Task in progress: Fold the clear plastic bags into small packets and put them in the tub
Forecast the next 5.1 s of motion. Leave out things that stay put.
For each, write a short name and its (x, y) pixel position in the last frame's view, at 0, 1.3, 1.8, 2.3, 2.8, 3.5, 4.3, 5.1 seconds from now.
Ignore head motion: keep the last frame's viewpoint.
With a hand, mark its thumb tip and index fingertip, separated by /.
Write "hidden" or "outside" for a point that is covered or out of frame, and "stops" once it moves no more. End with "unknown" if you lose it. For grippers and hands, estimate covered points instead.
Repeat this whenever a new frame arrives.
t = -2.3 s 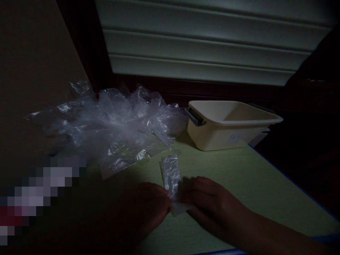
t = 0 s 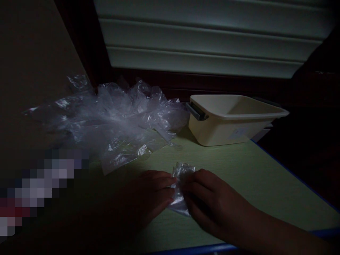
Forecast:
clear plastic bag: (181, 189) (179, 184) (179, 186) (173, 185) (169, 189) (169, 195) (159, 191) (157, 174)
left hand: (175, 198)/(178, 194) (168, 199)/(175, 193) (163, 188)/(168, 189) (156, 183)/(164, 167) (155, 186)/(165, 195) (142, 205)/(166, 201) (152, 175)/(154, 185) (152, 169)/(149, 179)
right hand: (188, 198)/(183, 200) (190, 203)/(181, 204) (186, 195)/(175, 200) (198, 191)/(182, 184) (189, 201)/(165, 193) (174, 182)/(168, 183) (168, 184)/(168, 187) (160, 173)/(166, 176)

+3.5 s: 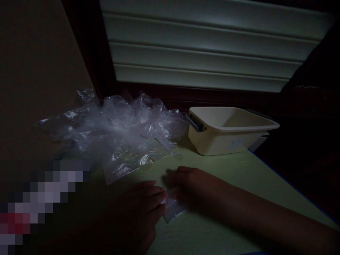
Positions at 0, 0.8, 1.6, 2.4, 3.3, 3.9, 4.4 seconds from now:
clear plastic bag: (172, 205) (162, 201) (160, 184) (175, 165) (231, 115) (218, 131) (216, 132)
left hand: (146, 216)/(169, 212) (155, 185)/(157, 196) (155, 179)/(152, 189) (149, 179)/(152, 179) (219, 125)/(220, 126) (214, 127)/(217, 132) (217, 126)/(218, 132)
right hand: (176, 192)/(170, 193) (170, 194)/(170, 198) (164, 184)/(168, 186) (182, 156)/(182, 161) (229, 109)/(228, 108) (217, 129)/(215, 127) (218, 135)/(215, 133)

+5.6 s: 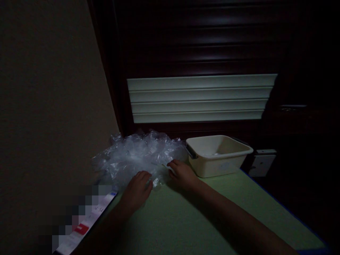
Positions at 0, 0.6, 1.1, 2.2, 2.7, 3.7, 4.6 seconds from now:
clear plastic bag: hidden (148, 181) (144, 183) (157, 196) (163, 212) (174, 208) (174, 213)
left hand: (154, 180)/(153, 177) (149, 172)/(148, 169) (144, 169)/(143, 167) (151, 173)/(151, 176) (155, 178)/(154, 182) (160, 188)/(161, 190) (160, 194)/(163, 184)
right hand: (167, 173)/(166, 167) (154, 184)/(153, 173) (147, 182)/(147, 174) (180, 195)/(178, 197) (174, 189)/(174, 175) (185, 170)/(186, 179) (176, 176)/(181, 190)

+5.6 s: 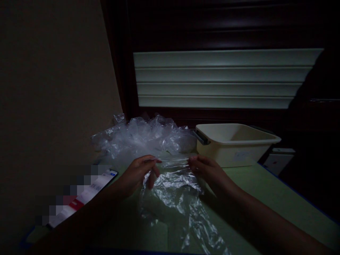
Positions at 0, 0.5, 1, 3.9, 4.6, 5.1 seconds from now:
clear plastic bag: (178, 198) (195, 193) (203, 204) (189, 186) (190, 193) (192, 191)
left hand: (159, 161)/(160, 164) (173, 165)/(173, 162) (167, 171)/(165, 173) (159, 200)/(173, 182) (171, 213)/(173, 186) unknown
right hand: (187, 158)/(191, 167) (206, 142)/(206, 146) (196, 150)/(197, 156) (205, 207)/(207, 220) (197, 194)/(186, 187) unknown

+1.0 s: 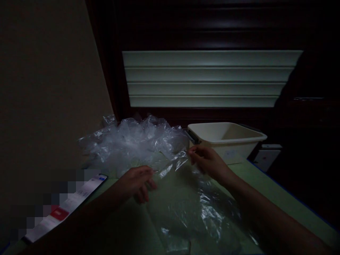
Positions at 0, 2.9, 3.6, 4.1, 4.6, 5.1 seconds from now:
clear plastic bag: (194, 205) (180, 187) (182, 195) (184, 192) (186, 190) (186, 189)
left hand: (158, 173)/(157, 175) (151, 203)/(164, 185) (162, 216)/(165, 188) unknown
right hand: (186, 151)/(188, 156) (195, 208)/(196, 222) (188, 195)/(178, 188) unknown

